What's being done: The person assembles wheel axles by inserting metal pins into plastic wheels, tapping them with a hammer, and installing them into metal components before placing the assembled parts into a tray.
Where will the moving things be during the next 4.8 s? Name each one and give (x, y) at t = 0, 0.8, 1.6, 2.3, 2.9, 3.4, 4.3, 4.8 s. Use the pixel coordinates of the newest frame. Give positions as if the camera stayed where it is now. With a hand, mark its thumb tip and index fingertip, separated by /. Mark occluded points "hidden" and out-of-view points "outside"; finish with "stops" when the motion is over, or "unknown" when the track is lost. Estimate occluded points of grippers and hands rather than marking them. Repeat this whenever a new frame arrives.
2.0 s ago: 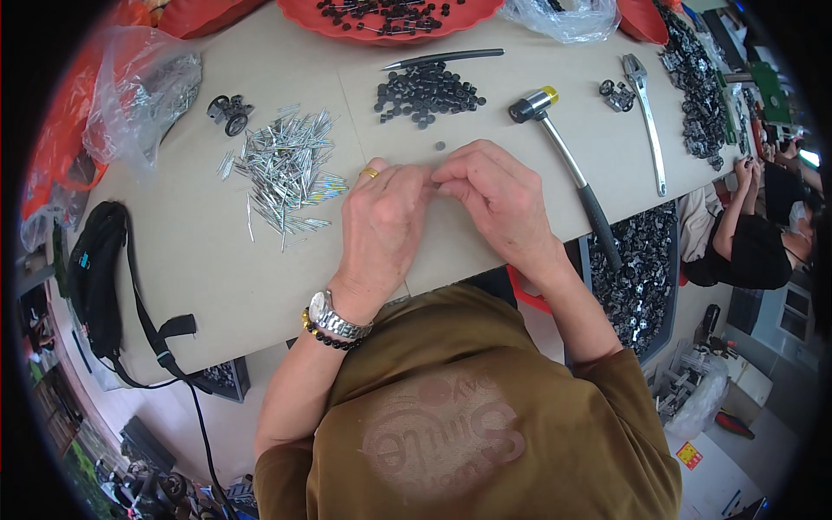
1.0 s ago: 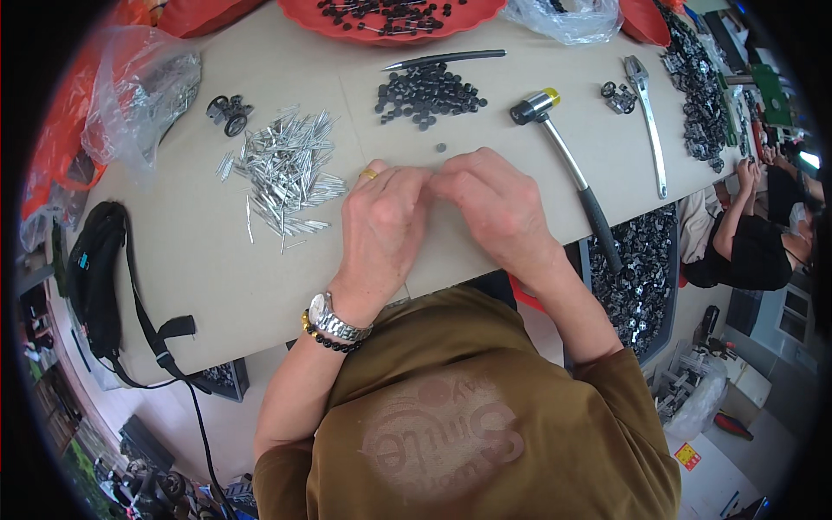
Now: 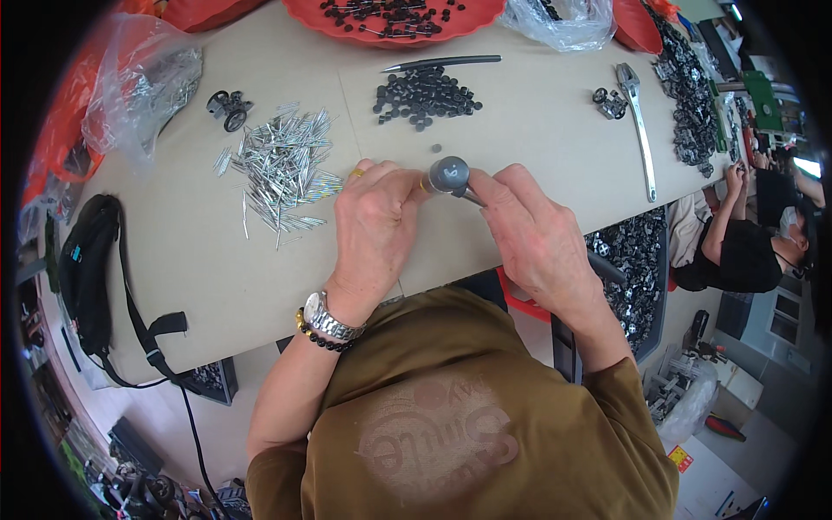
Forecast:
mallet with yellow and black head: (517, 224) (567, 189) (560, 171) stops
metal axle with black wheels: (419, 170) (402, 142) hidden hidden hidden hidden hidden hidden
small black plastic wheel: (435, 148) (435, 148) (435, 148) (434, 150) (426, 162) (418, 173) (418, 176) hidden
thin metal pin: hidden hidden hidden hidden (360, 189) (429, 184) stops
thin metal pin: hidden hidden hidden hidden hidden (389, 164) (416, 170) (419, 173)
left hand: (412, 188)/(418, 184) (397, 146)/(397, 137) (324, 169)/(314, 160) (304, 175)/(301, 175) (341, 165)/(349, 164) (385, 160)/(386, 159) (406, 168)/(412, 160) (408, 173)/(411, 168)
right hand: (500, 220)/(469, 170) (546, 160)/(540, 126) (542, 155)/(541, 124) (439, 155)/(445, 145) (425, 170)/(427, 166) (464, 186)/(463, 176) (508, 174)/(508, 163) (473, 175)/(475, 164)

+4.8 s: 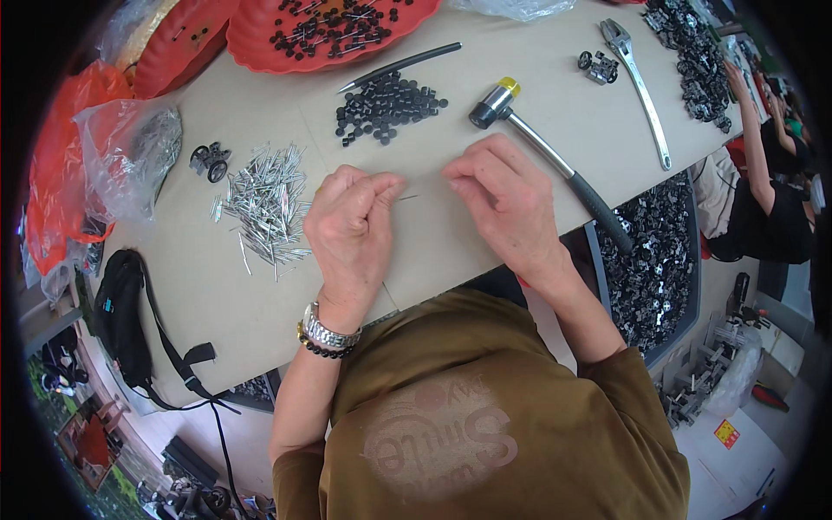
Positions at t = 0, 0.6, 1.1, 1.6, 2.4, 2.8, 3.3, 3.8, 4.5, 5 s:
mallet with yellow and black head: (551, 155) (551, 155) (551, 155) (551, 155) (550, 153) (496, 218) (500, 214) (552, 175) (541, 156) (541, 156)
small black plastic wheel: hidden hidden (404, 150) (397, 194) (400, 190) (401, 190) (403, 189) (383, 172) hidden hidden
left hand: (391, 186)/(392, 181) (391, 199)/(392, 197) (392, 195)/(394, 190) (388, 201)/(393, 194) (391, 198)/(390, 192) (388, 198)/(389, 190) (388, 200)/(392, 191) (378, 178)/(370, 177) (334, 122)/(323, 113) (382, 144)/(379, 138)
right hand: (457, 177)/(455, 167) (402, 140)/(406, 130) (416, 151)/(416, 148) (410, 195)/(406, 186) (527, 143)/(535, 114) (474, 203)/(455, 169) (469, 211)/(439, 170) (518, 149)/(506, 115) (426, 194)/(426, 182) (431, 197)/(436, 186)

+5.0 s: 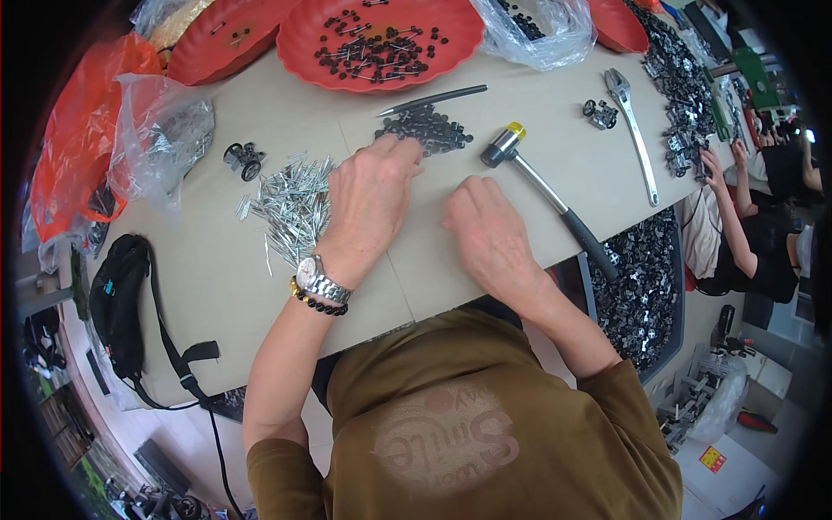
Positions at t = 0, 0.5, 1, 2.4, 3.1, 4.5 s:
thin metal pin: (428, 212) (420, 208) (417, 211) (416, 215) (428, 214) (425, 231)
left hand: (409, 168)/(408, 162) (403, 236)/(403, 210) (391, 246)/(388, 228) (415, 226)/(408, 203) (419, 215)/(415, 203) (413, 230)/(412, 224)
right hand: (448, 220)/(454, 211) (434, 212)/(429, 203) (426, 210)/(424, 202) (434, 213)/(413, 199) (468, 190)/(467, 181) (449, 190)/(440, 181)

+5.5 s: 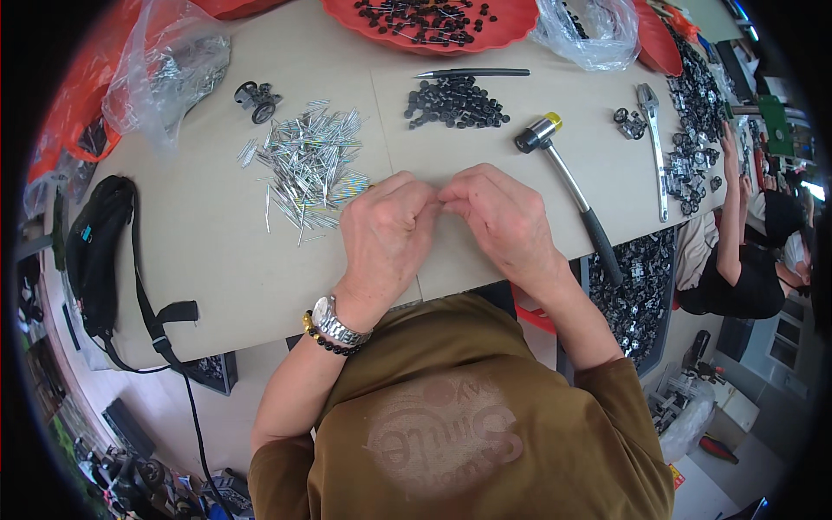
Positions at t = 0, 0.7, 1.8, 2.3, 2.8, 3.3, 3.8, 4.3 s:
mallet with yellow and black head: (572, 185) (572, 185) (572, 191) (529, 243) (556, 219) (565, 199) (564, 201) (569, 193)
small black plastic wheel: (438, 199) hidden (439, 197) (439, 196) (438, 195) (424, 2) hidden hidden
left hand: (428, 204)/(429, 202) (426, 205)/(430, 204) (429, 200)/(430, 196) (423, 202)/(426, 202) (428, 196)/(425, 197) (419, 3)/outside (357, 117)/(343, 115) (351, 113)/(346, 111)
right hand: (448, 204)/(450, 195) (449, 208)/(451, 197) (556, 183)/(555, 152) (513, 238)/(488, 186) (532, 211)/(518, 160) (541, 179)/(542, 146) (542, 178)/(546, 147) (482, 165)/(470, 135)

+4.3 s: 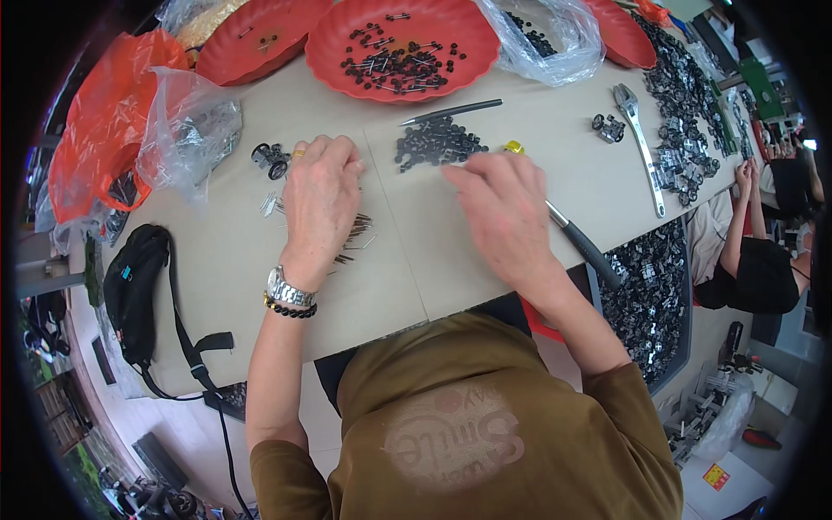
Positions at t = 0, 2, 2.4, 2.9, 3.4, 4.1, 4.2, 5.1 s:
thin metal pin: hidden hidden hidden hidden (394, 229) (398, 229) (399, 228) (422, 220)
small black plastic wheel: hidden (443, 218) (436, 222) (428, 227) stops
left hand: (351, 163)/(347, 162) (351, 209)/(363, 189) (346, 195)/(347, 193) (354, 197)/(377, 189) (375, 215)/(388, 218) (389, 223)/(391, 221) (393, 222)/(392, 220) (415, 220)/(413, 214)
right hand: (468, 195)/(451, 170) (450, 219)/(451, 216) (451, 228)/(443, 223) (438, 236)/(437, 223) (446, 235)/(445, 222) (429, 217)/(432, 214) (435, 197)/(441, 193) (480, 231)/(481, 219)

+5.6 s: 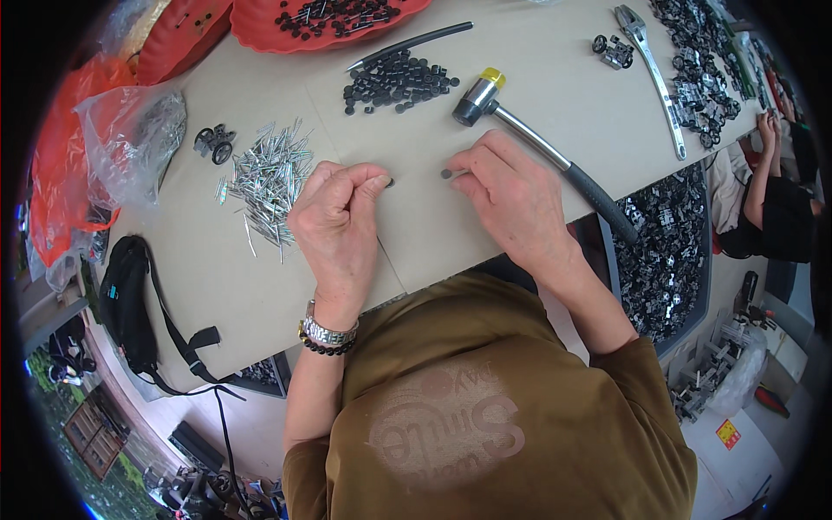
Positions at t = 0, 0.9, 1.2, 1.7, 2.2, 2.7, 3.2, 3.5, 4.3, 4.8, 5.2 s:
thin metal pin: (389, 178) (402, 179) (406, 180) (406, 179) (409, 179) (408, 177) hidden hidden hidden hidden hidden
small black plastic wheel: (446, 173) (434, 173) (431, 170) (417, 172) (424, 165) (409, 163) hidden hidden hidden hidden (404, 170)
left hand: (380, 177)/(377, 171) (385, 180)/(386, 174) (389, 181)/(389, 175) stops
right hand: (464, 181)/(459, 166) (434, 174)/(418, 162) (430, 175)/(416, 160) (416, 181)/(405, 157) (421, 173)/(408, 155) (414, 169)/(405, 158) (401, 187)/(404, 173) (404, 185)/(407, 172) (408, 178)/(405, 173) (413, 178)/(404, 169) (417, 169)/(410, 159)

